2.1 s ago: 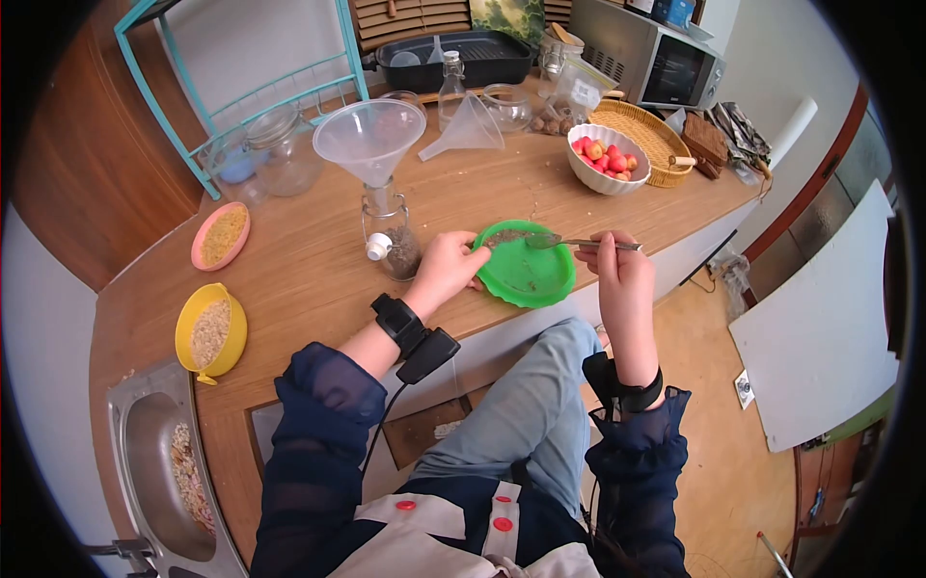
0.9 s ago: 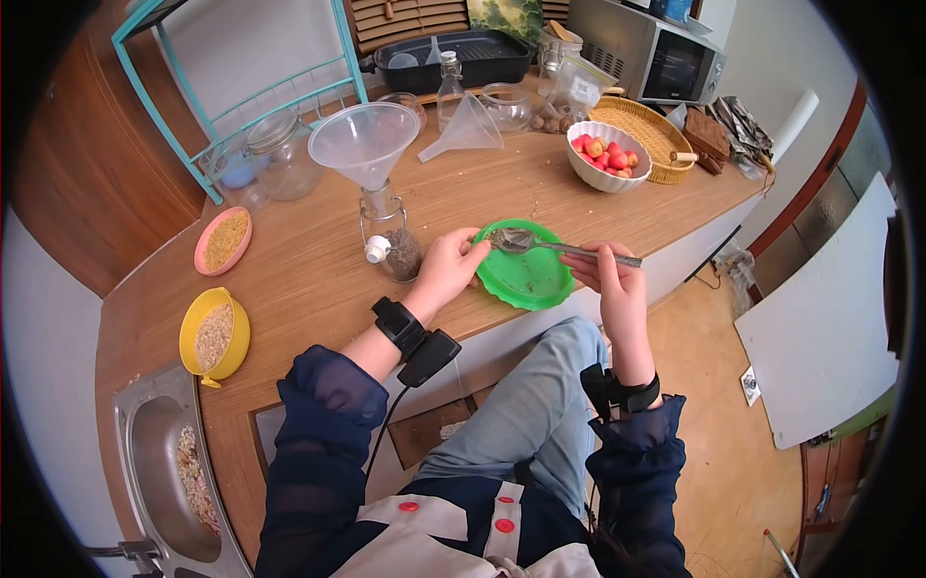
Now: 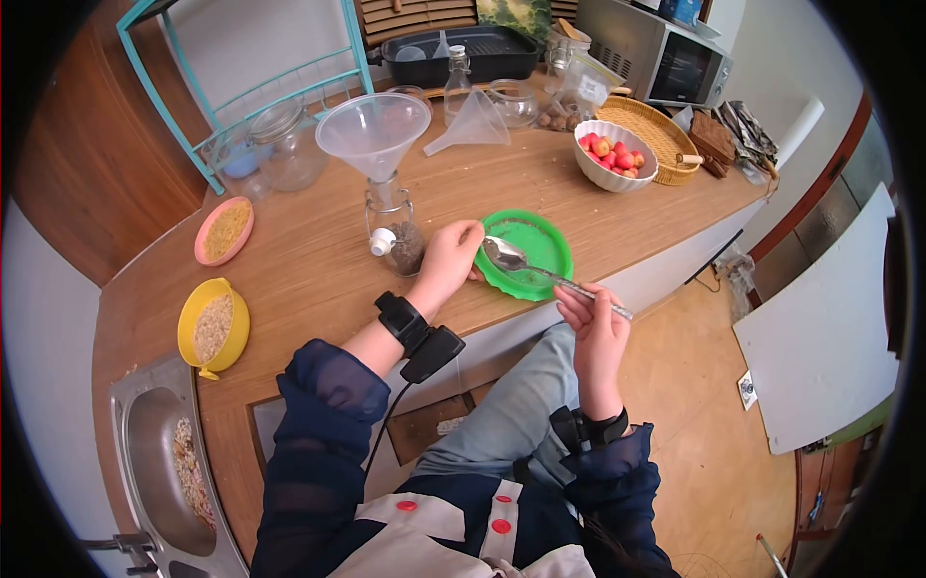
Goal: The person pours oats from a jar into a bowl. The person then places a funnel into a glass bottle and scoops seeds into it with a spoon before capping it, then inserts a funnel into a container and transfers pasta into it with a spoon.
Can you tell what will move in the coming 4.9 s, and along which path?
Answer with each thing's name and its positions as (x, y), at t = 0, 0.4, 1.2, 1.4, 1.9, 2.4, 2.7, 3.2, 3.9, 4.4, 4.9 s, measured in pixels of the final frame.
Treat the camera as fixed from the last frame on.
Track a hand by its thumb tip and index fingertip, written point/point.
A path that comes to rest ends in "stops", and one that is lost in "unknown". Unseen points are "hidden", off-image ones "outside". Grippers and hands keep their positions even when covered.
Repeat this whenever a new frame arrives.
metal spoon: (553, 277) (579, 257) (573, 112) (498, 91) (457, 89) (459, 87) (455, 86) (450, 86) (423, 125) (621, 243) (647, 320)
left hand: (481, 225)/(487, 230) (481, 231)/(474, 225) (488, 235)/(468, 217) (488, 236)/(465, 216) (490, 234)/(465, 211) (490, 234)/(464, 211) (490, 233)/(464, 210) (490, 234)/(463, 209) (490, 237)/(469, 216) (489, 243)/(476, 245) (477, 237)/(469, 245)
right hand: (605, 291)/(582, 285) (634, 272)/(613, 266) (669, 120)/(631, 115) (610, 76)/(570, 79) (573, 57)/(534, 71) (572, 57)/(528, 68) (567, 55)/(525, 67) (560, 58)/(515, 69) (521, 157)/(490, 123) (678, 297)/(661, 267) (689, 380)/(677, 355)

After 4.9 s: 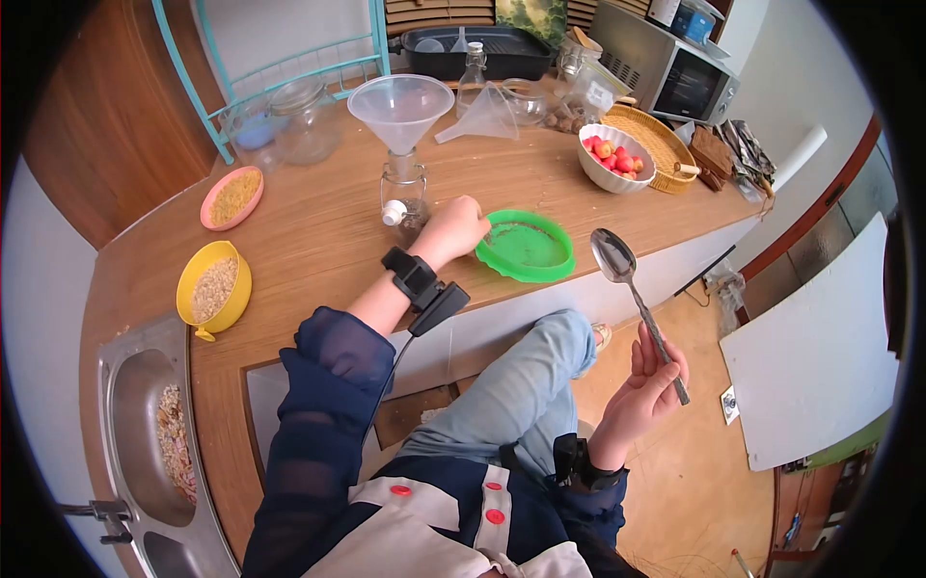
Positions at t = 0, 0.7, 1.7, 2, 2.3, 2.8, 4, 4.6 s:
green plastic plate: (525, 246) (529, 229) (510, 167) stops
metal spoon: (639, 303) (627, 285) (574, 194) (544, 177) (537, 170) stops
medium translucent funnel: (401, 111) (401, 111) (401, 111) (401, 111) (401, 111) (398, 107) (443, 98) (459, 94)
left hand: (481, 222)/(473, 229) (495, 211)/(487, 208) (511, 191)/(488, 173) (522, 272)/(509, 220) (384, 155)/(331, 138) (419, 140)/(328, 73) (441, 119)/(426, 96) (448, 114)/(442, 70)
right hand: (677, 366)/(666, 343) (670, 330)/(655, 309) (608, 206)/(598, 200) (574, 182)/(568, 182) (569, 179)/(560, 183) (566, 202)/(594, 197) (544, 222)/(545, 221) (542, 222)/(544, 223)

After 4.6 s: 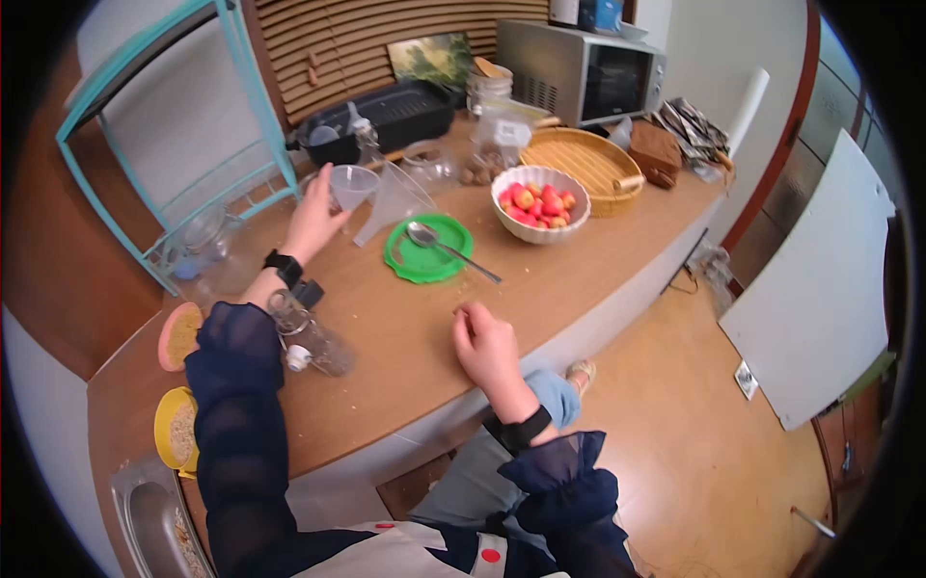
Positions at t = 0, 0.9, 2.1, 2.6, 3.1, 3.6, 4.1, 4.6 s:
swing-top glass bottle with seeds: (311, 337) (311, 337) (303, 374) (303, 371) (302, 374) (310, 363) (310, 361) (302, 360)
left hand: (348, 212)/(329, 166) (260, 300)/(282, 271) (248, 349)/(282, 311) (249, 351)/(291, 308) (255, 348)/(287, 309) (294, 347)/(294, 310) (311, 348)/(299, 309) (302, 357)/(251, 311)
right hand: (460, 316)/(463, 315) (340, 369)/(320, 319) (293, 363)/(261, 352) (300, 371)/(261, 351) (275, 359)/(253, 328) (267, 335)/(274, 305) (267, 333)/(262, 296) (273, 342)/(264, 301)

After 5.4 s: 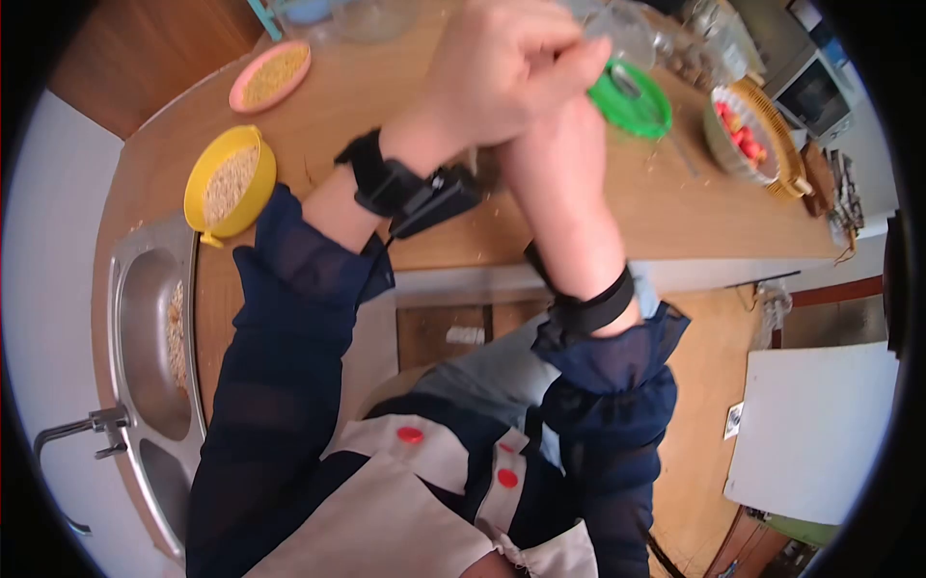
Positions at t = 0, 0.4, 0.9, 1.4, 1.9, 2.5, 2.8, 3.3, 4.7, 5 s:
swing-top glass bottle with seeds: (488, 162) (487, 167) (500, 118) (499, 98) (500, 103) (469, 49) (464, 11) outside outside outside
left hand: (582, 51)/(578, 61) (586, 32)/(557, 59) (528, 13)/outside outside/(543, 8) outside/(541, 0) outside outside outside outside (458, 24)/outside
right hand: (512, 100)/(508, 96) (509, 101)/(511, 96) (513, 161)/(604, 98) (547, 206)/(558, 187) (547, 215)/(560, 190) (547, 218)/(559, 191) (547, 217)/(559, 190) (538, 226)/(554, 190) (522, 190)/(528, 160) (521, 183)/(529, 162)

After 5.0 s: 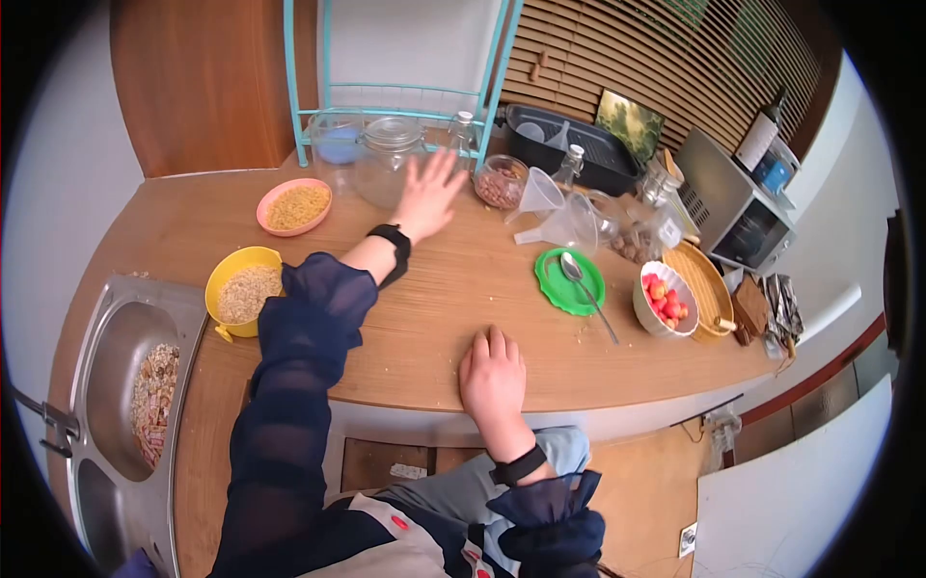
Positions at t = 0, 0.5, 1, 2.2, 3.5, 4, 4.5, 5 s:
left hand: (450, 211)/(463, 171) (435, 273)/(426, 237) (446, 306)/(433, 253) (447, 303)/(435, 250) (451, 307)/(436, 250) (426, 251)/(421, 220) (345, 147)/(344, 121) (337, 137)/(324, 132)

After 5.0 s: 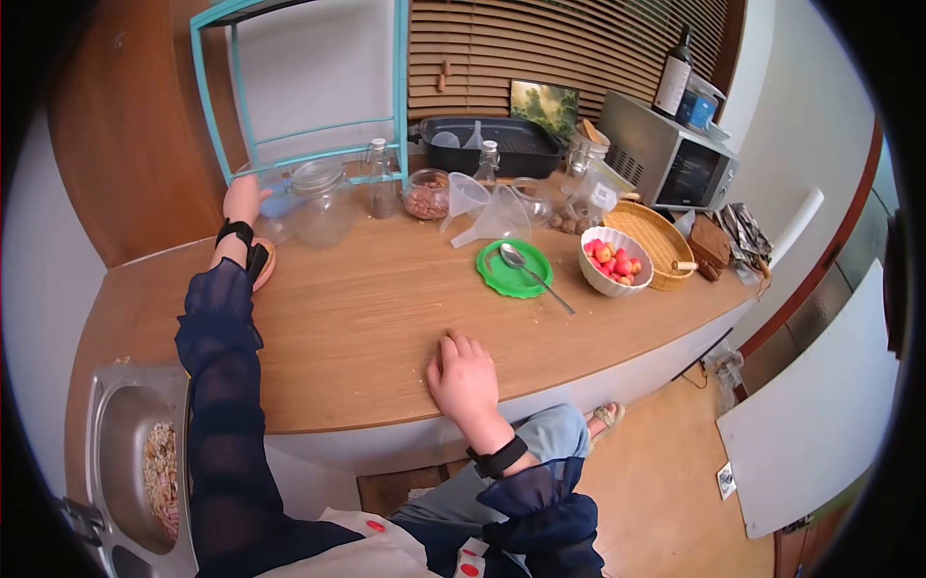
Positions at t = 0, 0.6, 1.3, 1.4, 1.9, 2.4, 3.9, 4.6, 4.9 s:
large translucent funnel: (501, 218) (501, 218) (501, 218) (501, 218) (501, 218) (501, 218) (499, 206) (388, 178) (406, 251)
tall clear plastic container: (275, 205) (253, 163) (402, 279) (405, 282) (413, 286) (413, 296) stops
left hand: (268, 192)/(256, 190) (251, 145)/(232, 149) (415, 284)/(384, 277) (418, 291)/(391, 285) (438, 304)/(410, 298) (471, 218)/(455, 196) (521, 199)/(519, 186) (394, 243)/(391, 236) (410, 278)/(399, 272)

